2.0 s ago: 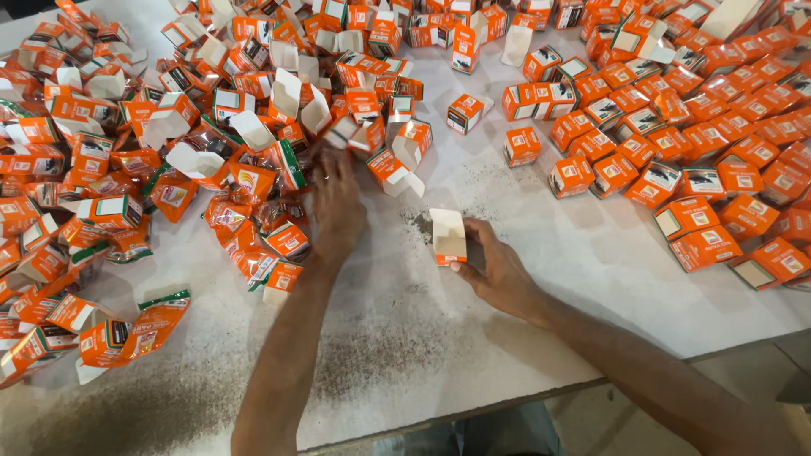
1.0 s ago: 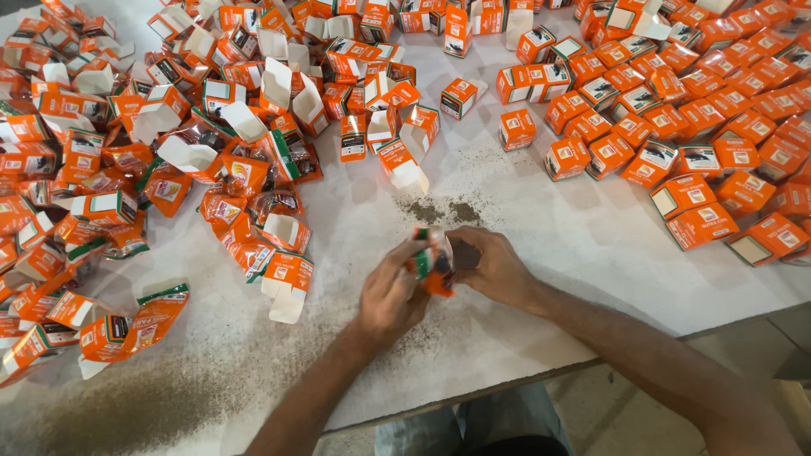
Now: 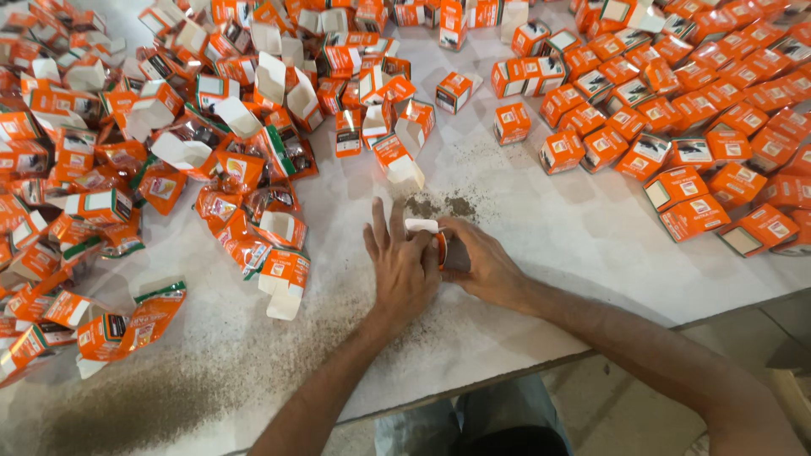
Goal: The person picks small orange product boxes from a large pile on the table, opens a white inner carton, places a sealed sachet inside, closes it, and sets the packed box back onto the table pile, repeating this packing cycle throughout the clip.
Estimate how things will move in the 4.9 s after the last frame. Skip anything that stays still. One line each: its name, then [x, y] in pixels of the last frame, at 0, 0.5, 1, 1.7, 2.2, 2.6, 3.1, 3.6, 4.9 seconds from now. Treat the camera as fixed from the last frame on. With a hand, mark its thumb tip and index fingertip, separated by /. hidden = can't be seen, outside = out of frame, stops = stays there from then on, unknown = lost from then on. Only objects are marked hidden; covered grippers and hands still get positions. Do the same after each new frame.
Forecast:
small orange carton: [426, 238] [422, 242] [430, 249] [433, 248] [531, 134] stops
small orange carton: [397, 161] [397, 161] [397, 161] [397, 161] [418, 193] [432, 215] [435, 233] [436, 230] [438, 245]
orange and green sachet: [271, 200] [271, 200] [271, 200] [271, 200] [271, 200] [246, 211] [393, 213] [443, 236] hidden
left hand: [431, 244]/[429, 237] [422, 243]/[426, 229] [423, 252]/[421, 233] [432, 278]/[436, 253] [440, 185]/[444, 175] [294, 216]/[275, 180] [381, 240]/[382, 220] [438, 246]/[437, 224] [436, 258]/[436, 240]
right hand: [439, 278]/[440, 220] [439, 272]/[431, 240] [438, 271]/[431, 242] [440, 271]/[432, 254] [450, 229]/[477, 167] [439, 236]/[446, 195] [445, 259]/[445, 217] [443, 266]/[442, 217] [441, 262]/[457, 234]

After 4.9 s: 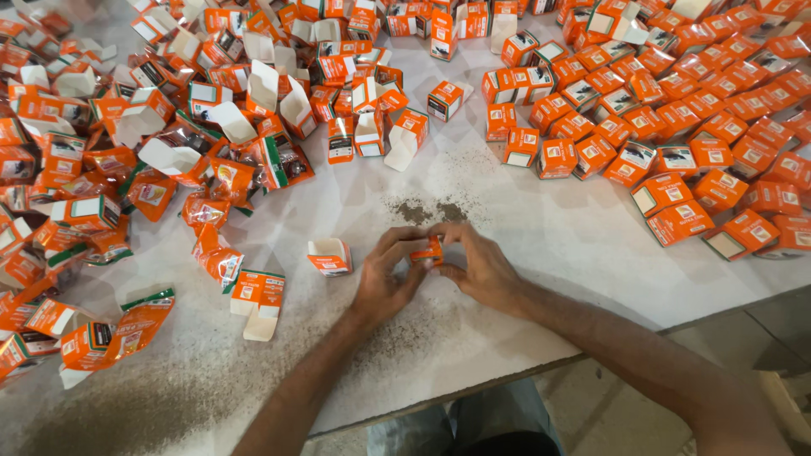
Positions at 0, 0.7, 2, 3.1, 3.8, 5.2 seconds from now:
small orange carton: [428, 251] [425, 246] [528, 167] stops
small orange carton: [329, 257] [329, 257] [416, 244] [422, 250] [404, 251] [417, 254]
orange and green sachet: [218, 258] [218, 258] [357, 248] [420, 249] [406, 255] hidden
left hand: [427, 264]/[426, 246] [410, 278]/[422, 256] [376, 254]/[345, 235] [414, 260]/[420, 239] [398, 241]/[387, 234] [413, 270]/[410, 257]
right hand: [431, 268]/[447, 239] [435, 273]/[430, 255] [426, 267]/[424, 228] [426, 283]/[427, 234] [426, 280]/[428, 240] [430, 274]/[420, 248]

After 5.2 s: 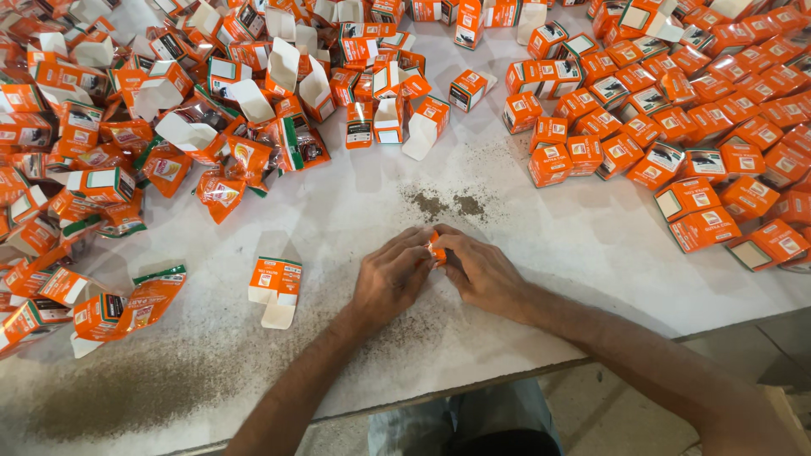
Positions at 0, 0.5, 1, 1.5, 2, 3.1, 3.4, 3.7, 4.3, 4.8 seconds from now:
small orange carton: [435, 247] [440, 259] [436, 259] [513, 148] stops
small orange carton: [275, 285] [275, 285] [275, 285] [285, 277] [435, 222] [436, 254] [424, 240] [426, 244] [423, 246] [428, 252]
orange and green sachet: [248, 160] [248, 160] [248, 160] [248, 160] [247, 148] [441, 254] [437, 254] [440, 248] [421, 249] hidden
left hand: [429, 263]/[427, 250] [430, 268]/[431, 256] [432, 284]/[431, 266] [301, 283]/[265, 258] [285, 161]/[283, 110] [431, 262]/[428, 241] [445, 281]/[430, 246] [427, 247]/[422, 230] [415, 250]/[428, 236] [421, 247]/[426, 235]
right hand: [445, 268]/[438, 241] [448, 272]/[435, 249] [451, 272]/[440, 249] [459, 238]/[477, 188] [438, 249]/[441, 205] [437, 272]/[434, 244] [443, 278]/[434, 232] [433, 280]/[434, 244] [440, 277]/[431, 241] [435, 275]/[440, 250]

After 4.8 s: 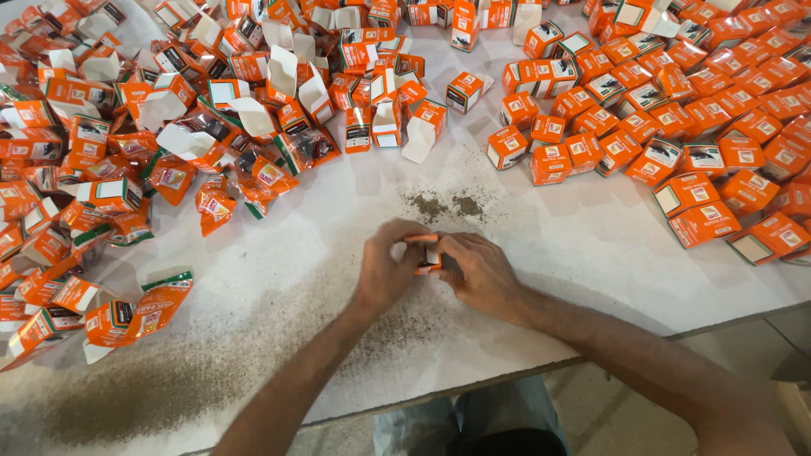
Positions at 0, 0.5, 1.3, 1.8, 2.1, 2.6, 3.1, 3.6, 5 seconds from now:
small orange carton: [507, 147] [507, 147] [521, 111] stops
small orange carton: [427, 252] [427, 251] [518, 139] [501, 144] stops
small orange carton: [424, 129] [424, 129] [426, 120] [458, 186] [433, 216] [451, 237] [433, 229] [425, 231] [440, 206]
orange and green sachet: [308, 149] [308, 149] [308, 149] [308, 149] [336, 155] [436, 237] [438, 237] hidden hidden
left hand: [420, 247]/[425, 235] [422, 269]/[422, 257] [433, 146]/[417, 126] [370, 161]/[373, 139] [344, 165]/[335, 143] [429, 257]/[428, 249] [432, 238]/[432, 222] [425, 226]/[421, 223] [417, 229]/[418, 207]
right hand: [435, 275]/[438, 250] [435, 273]/[445, 241] [512, 163]/[521, 121] [457, 206]/[467, 161] [442, 237]/[435, 194] [438, 260]/[432, 221] [436, 263]/[434, 216] [440, 261]/[432, 219] [457, 229]/[438, 203]

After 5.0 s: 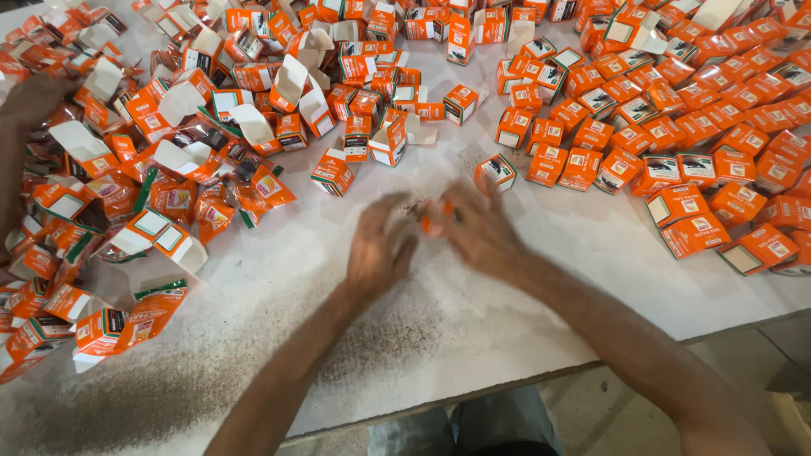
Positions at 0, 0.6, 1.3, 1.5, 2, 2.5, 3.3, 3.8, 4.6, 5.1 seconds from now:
small orange carton: [435, 215] [499, 151] stops
small orange carton: [388, 137] [435, 205] [426, 237] [416, 221] [418, 232] [418, 238] [428, 243] [424, 239] [537, 79] [537, 79]
small orange carton: [333, 172] [333, 172] [333, 172] [333, 172] [333, 172] [333, 172] [333, 172] [333, 172] [410, 227] [416, 235]
orange and green sachet: [262, 191] [262, 191] [401, 251] [425, 240] [418, 231] hidden hidden hidden hidden hidden
orange and green sachet: hidden hidden [255, 175] [255, 175] [255, 175] [255, 175] [255, 175] [255, 175] [263, 167] [375, 225]
left hand: [412, 239]/[412, 217] [416, 224]/[414, 211] [387, 262]/[394, 238] [423, 259]/[429, 231] [416, 231]/[402, 209] [409, 243]/[417, 229] [424, 255]/[421, 241] [413, 261]/[416, 238] [280, 160]/[235, 128] [375, 243]/[368, 225]
right hand: [451, 239]/[432, 213] [444, 239]/[448, 188] [429, 267]/[423, 227] [433, 260]/[422, 225] [431, 266]/[426, 220] [432, 261]/[424, 234] [431, 262]/[436, 225] [437, 259]/[430, 242] [421, 253]/[423, 210] [422, 263]/[420, 219]

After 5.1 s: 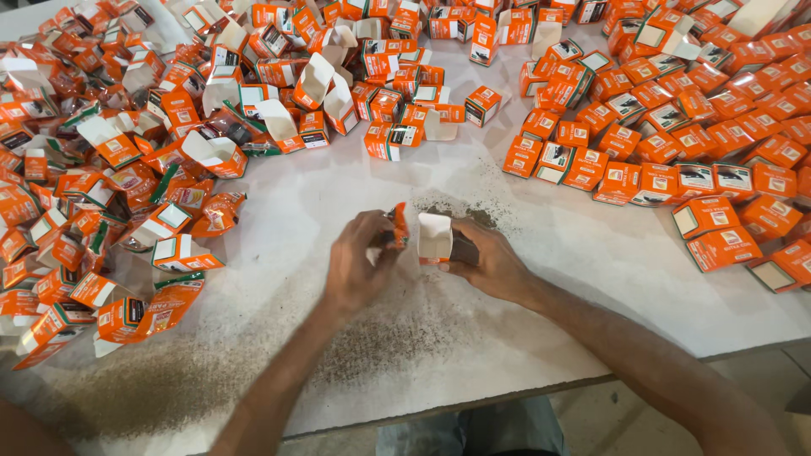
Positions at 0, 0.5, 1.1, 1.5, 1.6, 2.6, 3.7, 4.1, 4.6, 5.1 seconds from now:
small orange carton: [435, 239] [436, 222] [434, 228] [432, 238] [432, 236] [428, 244] [438, 250] [459, 207] hidden hidden
small orange carton: [381, 141] [381, 141] [381, 141] [381, 141] [381, 141] [381, 141] [381, 141] [381, 141] [384, 130] [445, 201]
orange and green sachet: [395, 228] [440, 237] [441, 248] [450, 252] [448, 251] [429, 247] hidden hidden hidden hidden
left hand: [394, 246]/[388, 228] [442, 267]/[434, 232] [446, 277]/[432, 232] [443, 244]/[437, 238] [442, 241]/[438, 235] [415, 238]/[430, 238] [433, 274]/[431, 263] [430, 271]/[434, 248] [401, 137]/[390, 121] [282, 137]/[270, 112]
right hand: [441, 269]/[440, 224] [446, 268]/[441, 223] [454, 269]/[444, 224] [444, 275]/[441, 227] [443, 274]/[441, 225] [449, 274]/[436, 241] [441, 271]/[451, 245] [459, 220]/[455, 186] [499, 178]/[521, 128] [449, 228]/[452, 184]

